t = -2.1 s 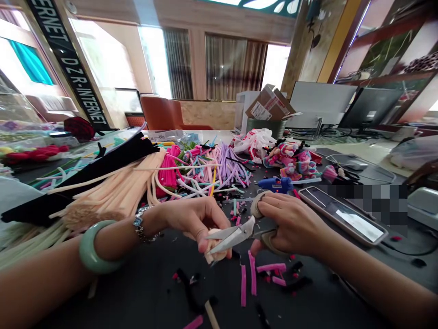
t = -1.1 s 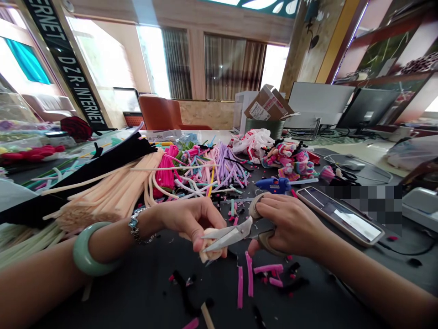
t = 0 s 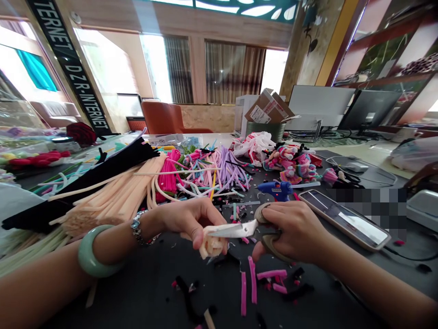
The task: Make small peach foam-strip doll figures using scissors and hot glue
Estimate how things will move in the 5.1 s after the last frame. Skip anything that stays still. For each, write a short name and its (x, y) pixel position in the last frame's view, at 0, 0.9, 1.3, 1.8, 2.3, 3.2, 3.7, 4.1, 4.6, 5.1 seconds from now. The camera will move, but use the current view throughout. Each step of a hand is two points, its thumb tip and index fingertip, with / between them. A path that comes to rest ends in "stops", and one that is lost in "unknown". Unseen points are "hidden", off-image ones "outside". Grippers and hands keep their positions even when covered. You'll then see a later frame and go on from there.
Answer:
scissors with beige handles: (250, 228) (254, 211) (256, 205) (256, 203) (256, 203) (261, 196) (256, 203) (257, 199) (255, 204) (255, 206)
small peach coiled doll figure: (212, 243) (217, 210) (217, 196) (217, 193) (216, 193) (215, 188) (216, 189) (216, 186) (214, 185) (218, 191)
left hand: (202, 252)/(221, 255) (217, 231)/(225, 206) (225, 212)/(223, 191) (225, 203)/(222, 189) (225, 203)/(222, 188) (223, 194)/(215, 182) (219, 188)/(214, 186) (221, 190)/(219, 180) (211, 185)/(217, 185) (215, 192)/(221, 194)
right hand: (250, 244)/(270, 233) (247, 237)/(269, 220) (256, 219)/(272, 214) (259, 212)/(272, 211) (260, 209)/(272, 208) (255, 212)/(271, 201) (252, 218)/(267, 209) (253, 216)/(267, 204) (257, 217)/(268, 213) (257, 214)/(268, 215)

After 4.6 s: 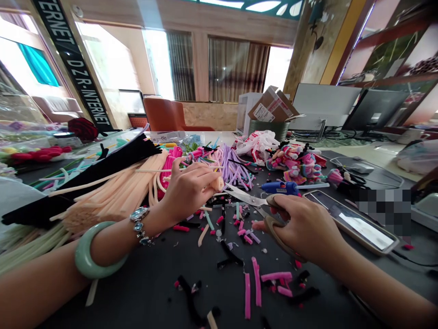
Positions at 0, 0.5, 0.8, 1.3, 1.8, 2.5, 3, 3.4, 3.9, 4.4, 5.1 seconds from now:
scissors with beige handles: (260, 204) (260, 206) (260, 207) (257, 212) (260, 217) (260, 215) (261, 214) (262, 215) (275, 210) (269, 217) (267, 214)
small peach coiled doll figure: (218, 184) (222, 190) (224, 194) (226, 203) (228, 206) (227, 206) (228, 207) (229, 208) (229, 205) (231, 209) (231, 212)
left hand: (215, 184)/(221, 184) (218, 191)/(225, 193) (224, 199)/(227, 193) (231, 210)/(225, 206) (231, 212)/(224, 210) (232, 211)/(228, 209) (234, 213)/(232, 209) (234, 214)/(233, 210) (231, 211)/(234, 200) (230, 214)/(236, 205) (231, 215)/(236, 208)
right hand: (262, 218)/(273, 214) (262, 215)/(272, 215) (260, 219)/(271, 213) (272, 221)/(276, 219) (277, 224)/(282, 227) (277, 213)/(284, 224) (278, 211)/(284, 216) (279, 214)/(289, 224) (293, 221)/(299, 223) (289, 227)/(297, 235) (297, 218)/(297, 229)

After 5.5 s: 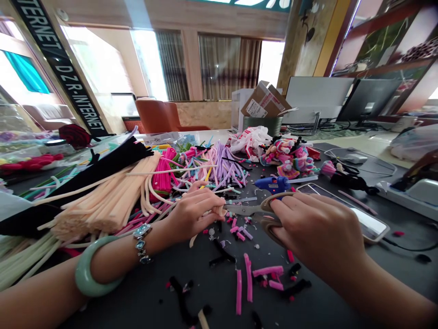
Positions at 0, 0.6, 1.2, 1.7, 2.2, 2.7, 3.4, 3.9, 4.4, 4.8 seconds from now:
scissors with beige handles: (256, 210) (263, 194) (264, 204) (272, 204) (269, 209) (266, 209) (263, 211) (258, 215) (266, 210) (250, 203)
small peach coiled doll figure: (220, 210) (209, 188) (213, 198) (227, 227) (232, 229) (234, 231) (234, 234) (236, 232) (234, 222) (204, 188)
left hand: (222, 213)/(226, 205) (215, 196)/(211, 180) (221, 213)/(219, 190) (237, 236)/(236, 215) (248, 260)/(241, 216) (244, 255)/(244, 225) (244, 250)/(243, 229) (243, 241)/(246, 224) (238, 235)/(242, 213) (217, 205)/(208, 180)
right hand: (282, 213)/(284, 222) (276, 201)/(283, 201) (248, 220)/(270, 225) (237, 231)/(245, 227) (244, 232)/(249, 231) (247, 228)/(249, 228) (248, 231)/(251, 228) (250, 230)/(252, 231) (249, 223)/(254, 224) (253, 217)/(263, 224)

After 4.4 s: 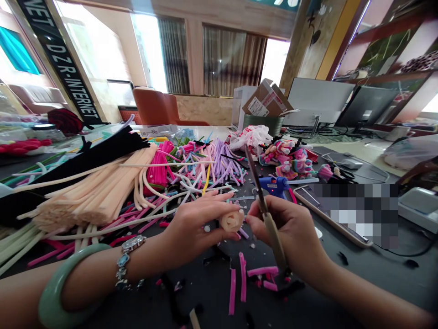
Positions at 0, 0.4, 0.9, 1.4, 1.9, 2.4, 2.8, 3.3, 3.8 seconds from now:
scissors with beige handles: (264, 210) (247, 202) (245, 223) (245, 226) stops
small peach coiled doll figure: (231, 220) (203, 183) (200, 180) (209, 192) (209, 206) (205, 200) (208, 203) (217, 211) (217, 212)
blue hot glue gun: (277, 186) (277, 186) (277, 186) (277, 186) (270, 185) (266, 183) (270, 182) (258, 194) hidden
left hand: (235, 235)/(241, 212) (215, 202)/(208, 176) (215, 195)/(204, 175) (218, 206)/(212, 187) (213, 211)/(212, 200) (206, 200)/(220, 194) (202, 199)/(217, 189) (213, 203)/(214, 201) (213, 202)/(214, 202)
right hand: (247, 222)/(252, 223) (250, 216)/(261, 224) (258, 234)/(255, 232) (282, 210)/(300, 221) (267, 201)/(277, 201) (262, 196)/(263, 195) (275, 205)/(269, 205) (273, 224)/(270, 227) unknown

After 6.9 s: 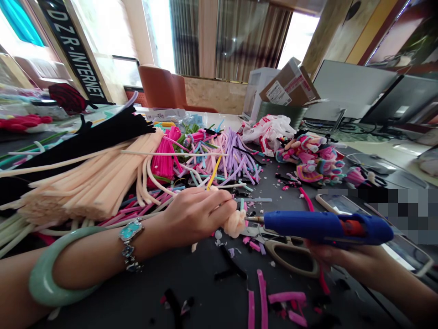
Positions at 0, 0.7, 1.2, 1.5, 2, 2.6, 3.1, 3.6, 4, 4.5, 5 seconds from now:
small peach coiled doll figure: (234, 222) (232, 221) (233, 226) (233, 227) (235, 240) (235, 245) (234, 253) (233, 256) stops
blue hot glue gun: (325, 228) (304, 192) stops
left hand: (231, 211)/(230, 208) (228, 214)/(227, 209) (242, 253)/(231, 212) (241, 254)/(230, 214) (244, 266)/(236, 221) (243, 271)/(236, 226) (242, 274)/(235, 236) (240, 280)/(237, 242) (240, 283)/(237, 242) (239, 286)/(236, 240) (237, 287)/(235, 247)
right hand: (307, 247)/(307, 252) (290, 202)/(295, 209) (292, 201)/(300, 197) (331, 224)/(340, 221) (253, 231)/(247, 235) (250, 234)/(251, 241) (249, 241)/(248, 247) (250, 246)/(247, 254) (247, 247)/(242, 252) (246, 247)/(241, 248) (245, 247)/(245, 254)

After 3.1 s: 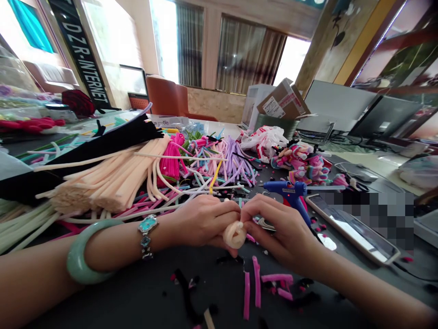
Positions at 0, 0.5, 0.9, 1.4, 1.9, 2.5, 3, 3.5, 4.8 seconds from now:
small peach coiled doll figure: (234, 235) (233, 236) (233, 236) (234, 236) (234, 239) (234, 242) (235, 244) (234, 244) (232, 233)
left hand: (240, 253)/(235, 224) (239, 256)/(236, 230) (239, 258)/(236, 230) (239, 260)/(235, 229) (237, 262)/(234, 234) (237, 267)/(238, 233) (238, 270)/(233, 237) (238, 272)/(232, 240) (236, 253)/(243, 223)
right hand: (247, 223)/(245, 227) (248, 226)/(245, 231) (245, 227)/(241, 230) (244, 227)/(240, 228) (243, 229)/(243, 232) (252, 224)/(247, 226) (246, 232)/(245, 235) (247, 235)/(245, 241) (250, 229)/(241, 227)

